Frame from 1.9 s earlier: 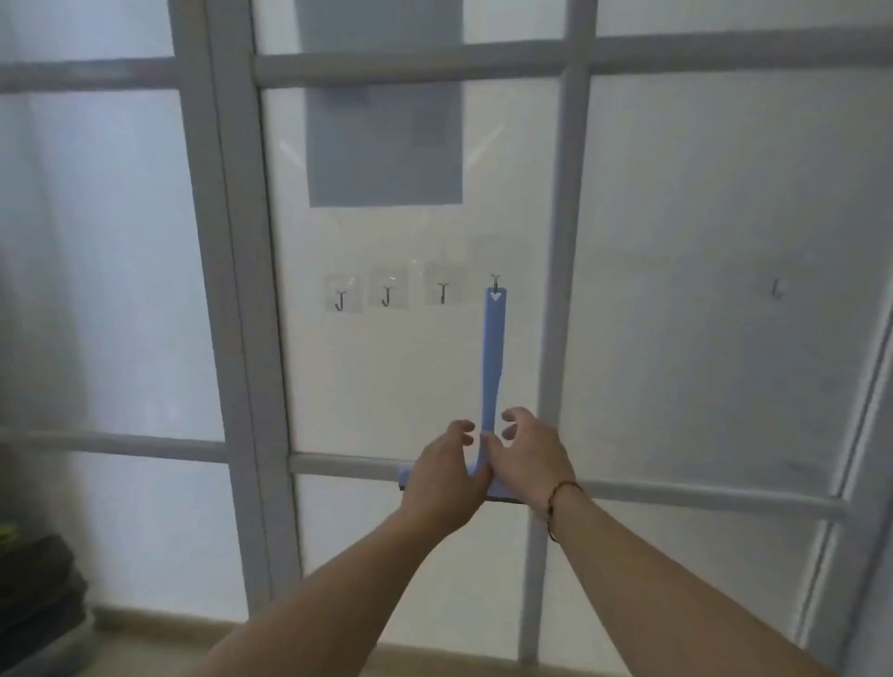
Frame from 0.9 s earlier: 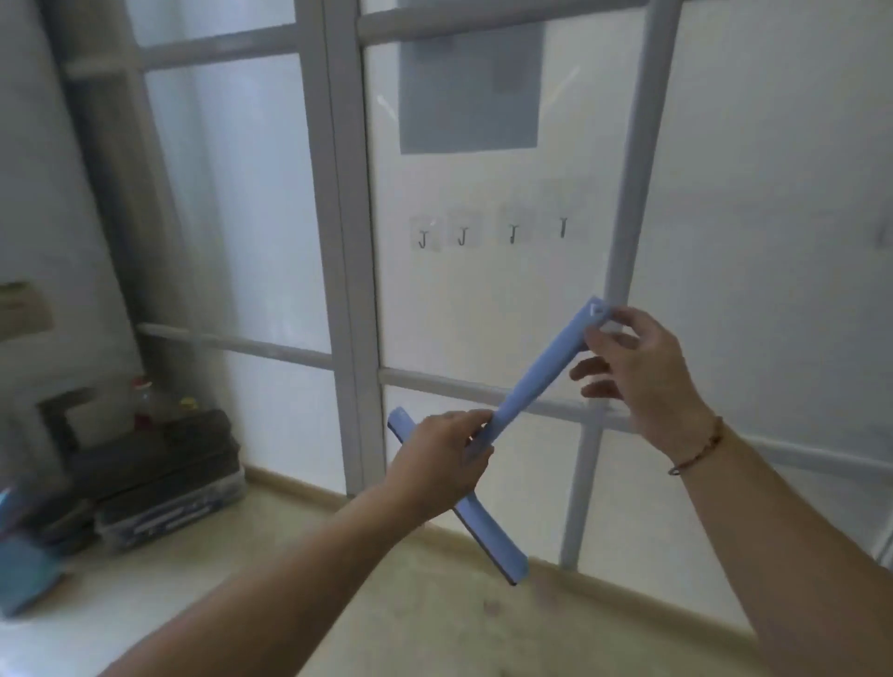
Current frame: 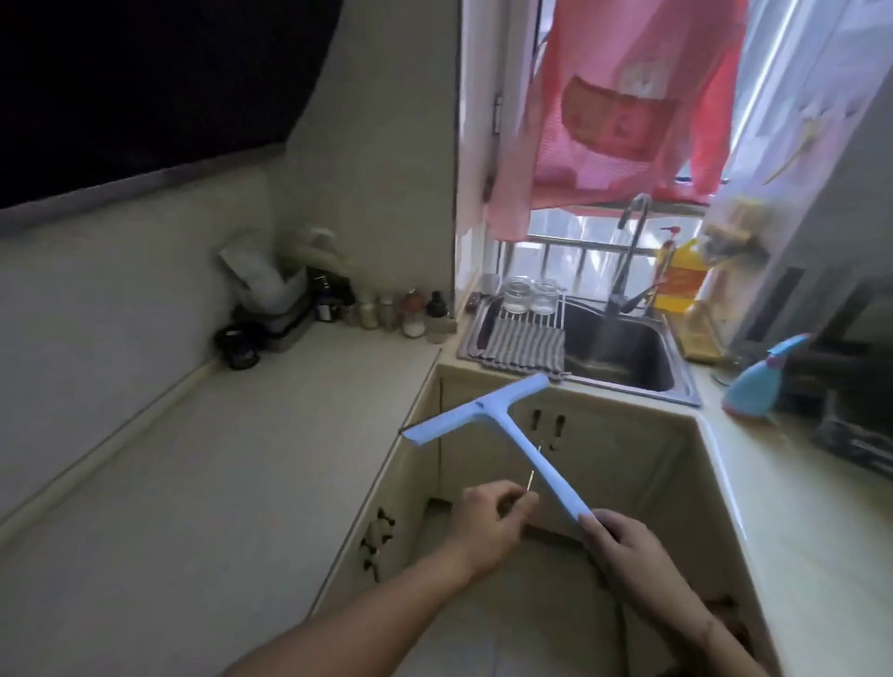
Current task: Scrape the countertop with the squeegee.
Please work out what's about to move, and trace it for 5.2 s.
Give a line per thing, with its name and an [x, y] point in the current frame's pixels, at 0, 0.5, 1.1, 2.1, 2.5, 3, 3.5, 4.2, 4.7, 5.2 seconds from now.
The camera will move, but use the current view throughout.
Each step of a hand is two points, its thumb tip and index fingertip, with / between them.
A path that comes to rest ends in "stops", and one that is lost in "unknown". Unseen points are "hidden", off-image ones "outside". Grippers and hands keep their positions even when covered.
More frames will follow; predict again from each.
light blue squeegee: [523, 442] [288, 433] [98, 523] [27, 544] [36, 551] [80, 569] [148, 601] [233, 628] [261, 637] [208, 491]
left hand: [541, 494]/[534, 506] [314, 439]/[325, 446] [112, 518]/[129, 514] [27, 540]/[54, 532] [36, 556]/[58, 540] [77, 570]/[101, 558] [142, 597]/[170, 588] [215, 622]/[245, 612] [246, 629]/[280, 619] [192, 486]/[217, 481]
right hand: [577, 521]/[582, 555] [337, 466]/[350, 488] [155, 537]/[165, 555] [69, 566]/[69, 581] [79, 578]/[84, 592] [125, 597]/[132, 614] [199, 630]/[209, 649] [287, 654]/[301, 675] [315, 668]/outside [258, 496]/[268, 529]

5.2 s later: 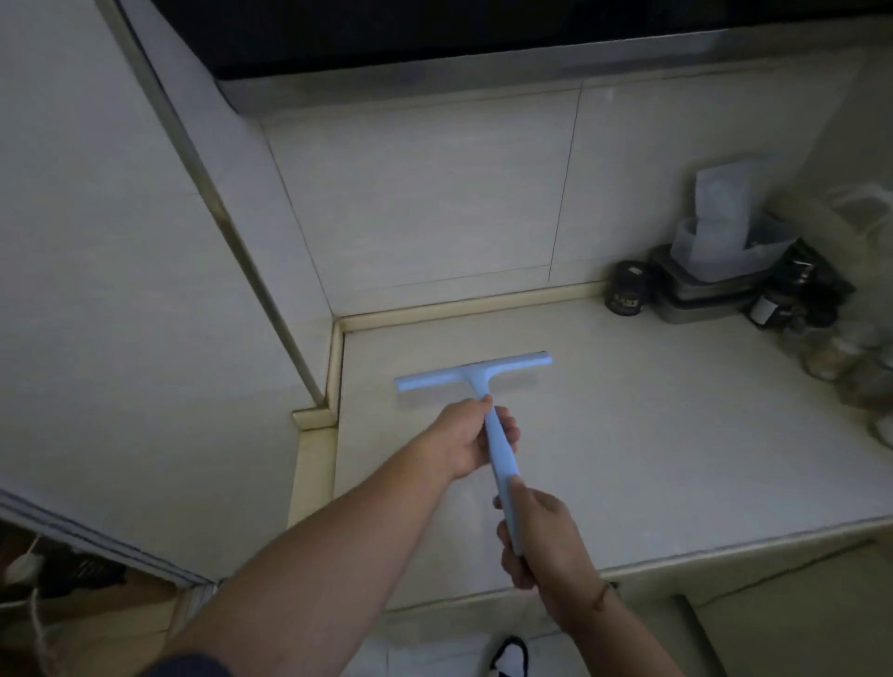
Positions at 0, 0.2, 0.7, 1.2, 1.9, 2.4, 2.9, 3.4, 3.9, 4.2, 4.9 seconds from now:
light blue squeegee: [491, 420] [507, 359] [504, 333] [523, 400] [557, 530] [571, 563] [581, 496] [584, 336] [577, 327] [591, 353] [647, 464]
left hand: [489, 399]/[505, 416] [505, 349]/[518, 360] [501, 326]/[511, 332] [519, 392]/[534, 401] [551, 512]/[573, 532] [565, 541]/[588, 564] [576, 475]/[597, 495] [581, 330]/[590, 334] [571, 322]/[584, 330] [583, 347]/[598, 357] [633, 450]/[651, 465]
right hand: [516, 474]/[498, 512] [529, 393]/[513, 422] [517, 363]/[508, 387] [539, 446]/[534, 479] [584, 609]/[583, 649] [601, 648]/outside [594, 583]/[599, 580] [613, 365]/[601, 387] [597, 361]/[592, 375] [615, 395]/[611, 412] [687, 534]/[675, 577]

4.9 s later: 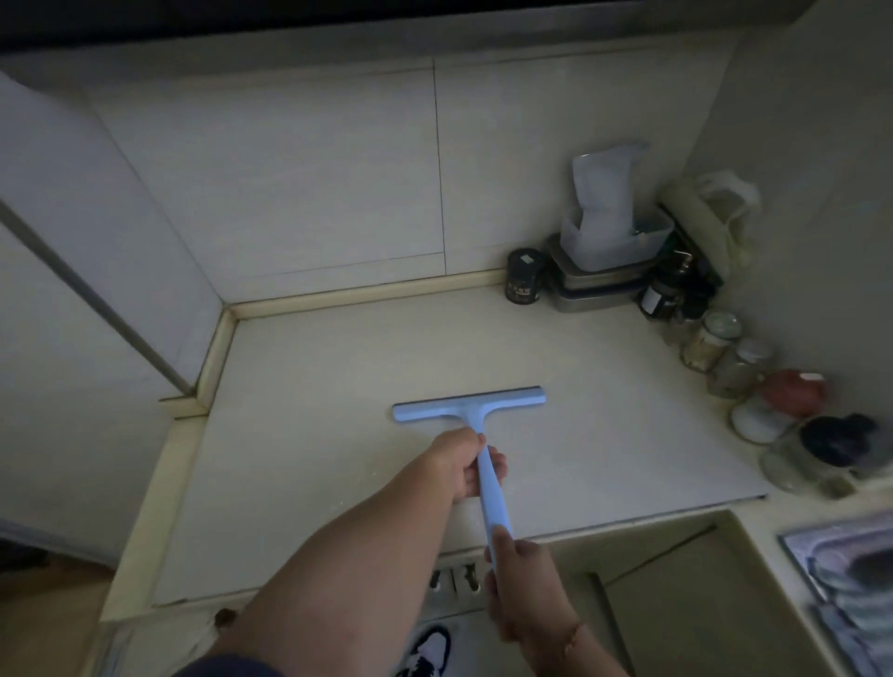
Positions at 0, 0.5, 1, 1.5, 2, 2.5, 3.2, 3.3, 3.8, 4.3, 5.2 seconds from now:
light blue squeegee: [483, 455] [491, 512] [494, 535] [550, 392] [550, 348] [592, 421] [634, 504] [638, 513] [650, 389] [626, 338] [684, 451]
left hand: [482, 440]/[494, 455] [491, 494]/[506, 513] [494, 513]/[510, 537] [547, 382]/[559, 395] [548, 342]/[558, 350] [583, 411]/[598, 420] [625, 485]/[647, 504] [628, 494]/[651, 514] [641, 375]/[655, 387] [622, 331]/[632, 341] [665, 437]/[683, 454]
right hand: [499, 524]/[480, 566] [506, 603]/[495, 659] [508, 629]/[496, 674] [570, 441]/[560, 494] [567, 392]/[561, 422] [619, 481]/[625, 526] [679, 584]/[666, 619] [677, 594]/[670, 634] [684, 441]/[679, 485] [657, 374]/[648, 405] [740, 518]/[755, 587]

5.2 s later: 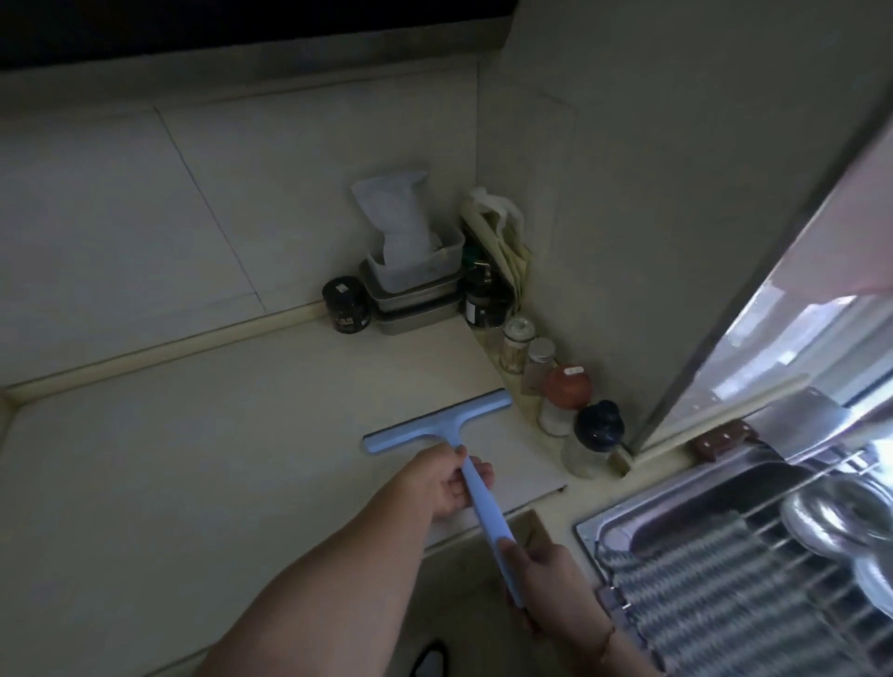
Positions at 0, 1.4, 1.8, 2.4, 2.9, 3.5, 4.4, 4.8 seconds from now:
light blue squeegee: [466, 468] [20, 488] [17, 453] [16, 434] outside outside outside outside
left hand: [464, 452]/[477, 467] [55, 527]/[68, 538] [30, 482]/[41, 489] [12, 473]/[23, 490] outside/[11, 592] outside outside outside
right hand: [502, 531]/[509, 601] [96, 522]/[99, 575] [20, 448]/[19, 468] [46, 419]/[23, 441] [20, 498]/outside outside outside outside

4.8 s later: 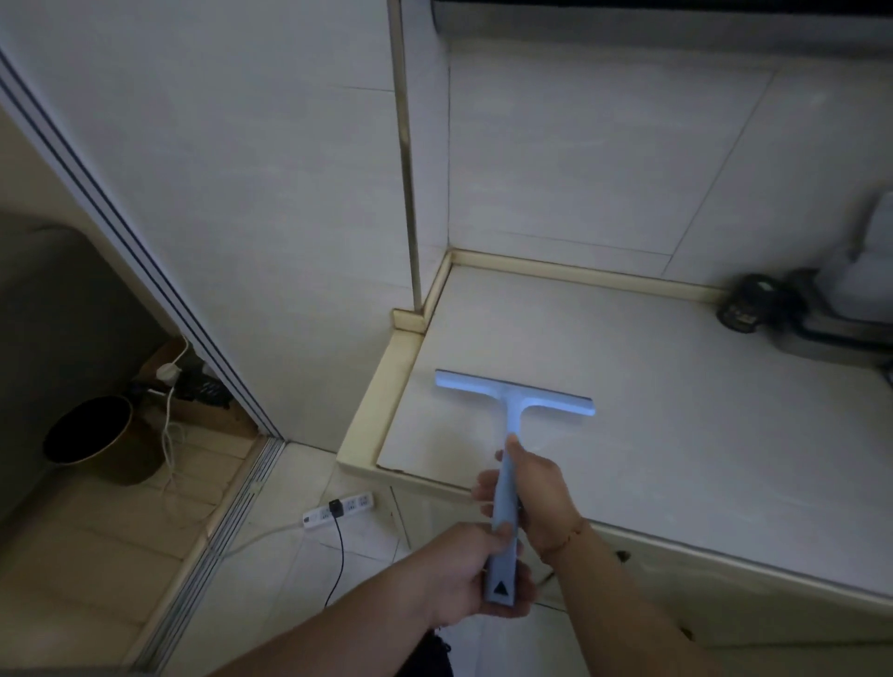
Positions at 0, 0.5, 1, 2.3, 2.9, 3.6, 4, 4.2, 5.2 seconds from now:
light blue squeegee: [511, 449] [612, 305] [616, 300] [616, 472] [645, 465] [680, 326] [693, 358] [712, 414] [852, 439]
left hand: [510, 530]/[523, 557] [624, 352]/[635, 364] [613, 292]/[619, 304] [612, 436]/[611, 445] [633, 429]/[638, 442] [671, 310]/[678, 316] [685, 342]/[693, 358] [702, 395]/[712, 417] [832, 409]/[844, 433]
right hand: [507, 437]/[493, 465] [626, 368]/[607, 386] [612, 347]/[610, 355] [630, 556]/[624, 592] [671, 538]/[654, 582] [694, 360]/[681, 378] [712, 399]/[702, 425] [735, 472]/[725, 504] outside/[871, 534]

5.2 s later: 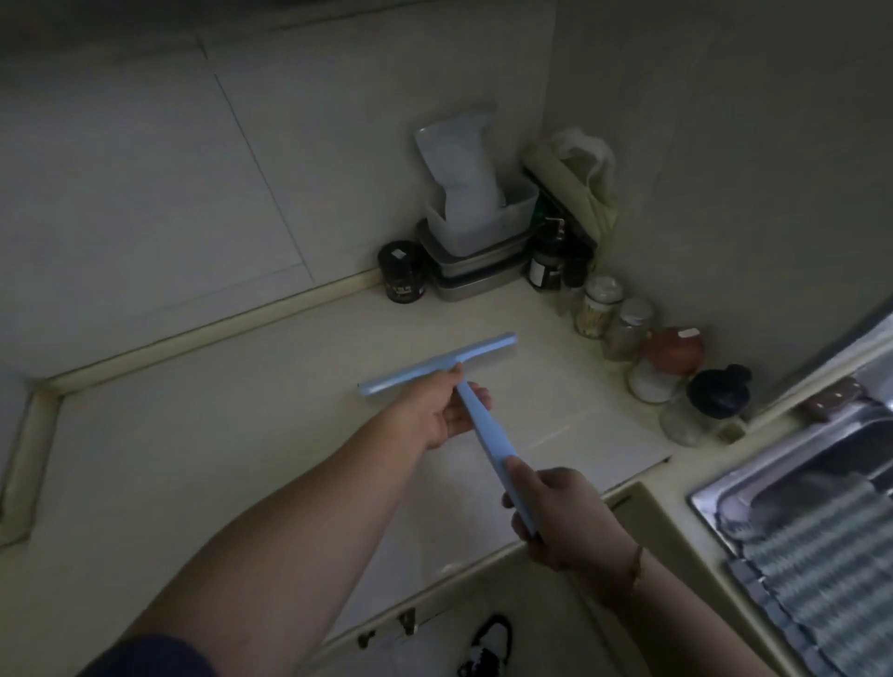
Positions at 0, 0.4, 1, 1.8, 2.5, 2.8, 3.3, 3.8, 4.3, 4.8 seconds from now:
light blue squeegee: [473, 405] [471, 348] [560, 507] [521, 336] [586, 437] [644, 505] [450, 492] [65, 543] [38, 633] outside
left hand: [465, 369]/[478, 391] [463, 322]/[474, 339] [542, 466]/[567, 497] [509, 316]/[521, 328] [574, 412]/[593, 430] [622, 468]/[650, 495] [448, 463]/[492, 495] [86, 505]/[106, 518] [74, 588]/[91, 595] outside
right hand: [506, 455]/[504, 510] [496, 382]/[496, 422] [619, 598]/outside [558, 360]/[560, 406] [645, 504]/[657, 575] [718, 596]/outside [496, 593]/outside [67, 620]/outside outside outside

